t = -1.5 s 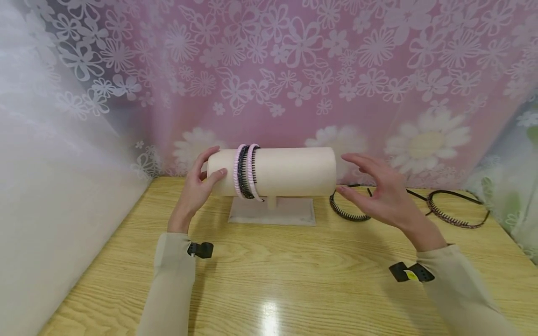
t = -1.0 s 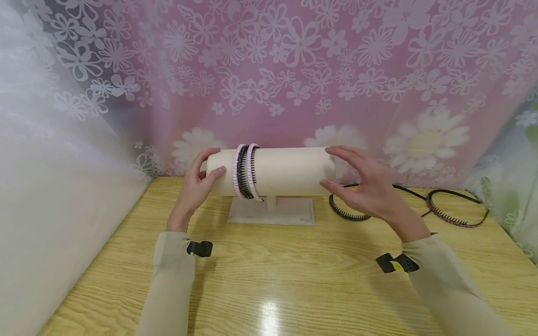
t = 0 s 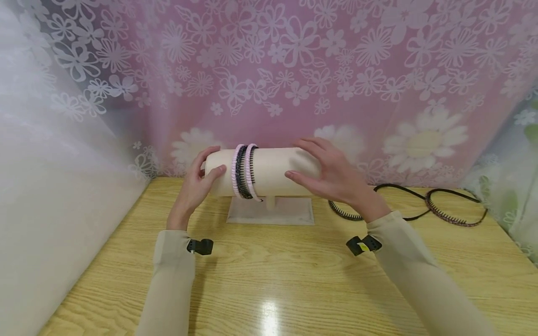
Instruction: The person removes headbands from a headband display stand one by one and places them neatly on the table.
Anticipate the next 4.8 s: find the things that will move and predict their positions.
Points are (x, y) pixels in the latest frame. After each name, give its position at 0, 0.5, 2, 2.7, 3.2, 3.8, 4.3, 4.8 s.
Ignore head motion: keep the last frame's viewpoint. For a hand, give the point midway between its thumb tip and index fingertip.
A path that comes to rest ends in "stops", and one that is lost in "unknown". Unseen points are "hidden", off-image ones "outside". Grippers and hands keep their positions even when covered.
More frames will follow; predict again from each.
pink toothed headband: (248, 172) (248, 172) (247, 171) (254, 172) (261, 173) (268, 172) (275, 173) (281, 172)
right hand: (295, 161) (278, 157) (254, 159) (259, 160) (265, 160) (272, 160) (279, 161) (286, 162)

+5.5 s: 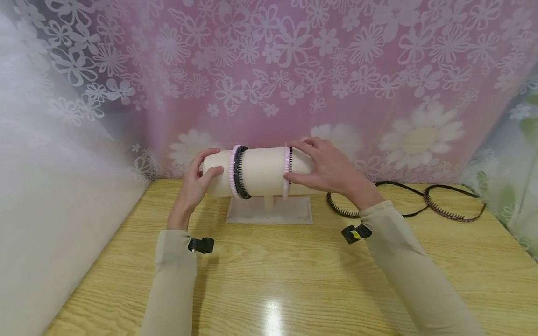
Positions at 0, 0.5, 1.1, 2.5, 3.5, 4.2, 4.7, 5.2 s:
pink toothed headband: (287, 171) (294, 170) (302, 170) (314, 169) (316, 168) (322, 167) (325, 166) (332, 167)
right hand: (293, 161) (299, 161) (307, 161) (319, 160) (318, 157) (323, 157) (327, 156) (334, 156)

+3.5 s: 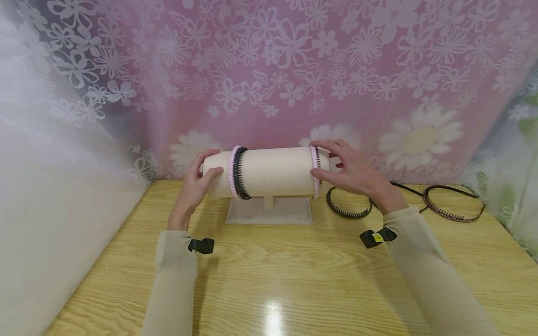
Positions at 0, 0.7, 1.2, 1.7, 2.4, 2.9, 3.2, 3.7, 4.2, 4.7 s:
pink toothed headband: (315, 169) (321, 168) (325, 167) (331, 167) (336, 168) (342, 173) (344, 176) (353, 181) (368, 188) (378, 200)
right hand: (318, 158) (322, 157) (326, 157) (333, 157) (340, 164) (348, 171) (351, 178) (365, 191) (381, 201) (392, 211)

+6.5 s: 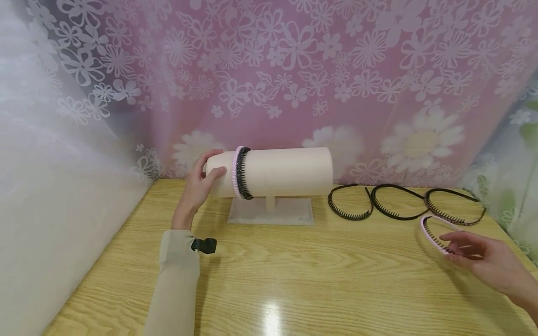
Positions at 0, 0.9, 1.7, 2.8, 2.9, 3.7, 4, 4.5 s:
pink toothed headband: (438, 235) (461, 245) (471, 244) (481, 248) stops
right hand: (446, 247) (457, 257) (470, 258) (471, 231) (468, 230) (451, 219) (443, 216) (429, 208)

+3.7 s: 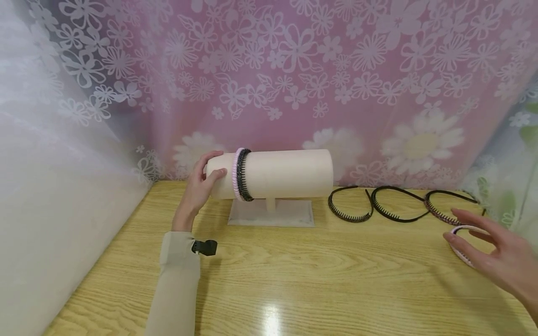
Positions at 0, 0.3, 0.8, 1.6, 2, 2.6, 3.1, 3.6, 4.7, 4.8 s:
right hand: (451, 221) (444, 218) (429, 209) (405, 198) (393, 191) (373, 185) (362, 179) (349, 171) (318, 162) (315, 161)

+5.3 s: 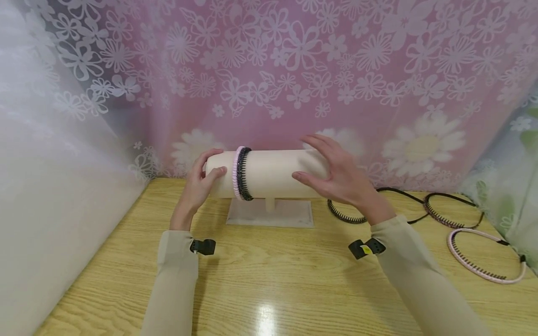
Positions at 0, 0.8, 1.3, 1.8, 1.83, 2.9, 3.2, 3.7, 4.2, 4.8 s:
black toothed headband: (241, 174) (241, 174) (241, 174) (242, 173) (242, 173) (248, 175) (250, 174) (252, 174) (260, 175) (269, 174)
right hand: (303, 157) (270, 157) (254, 159) (249, 160) (249, 160) (252, 163) (255, 163) (255, 162) (262, 162) (271, 163)

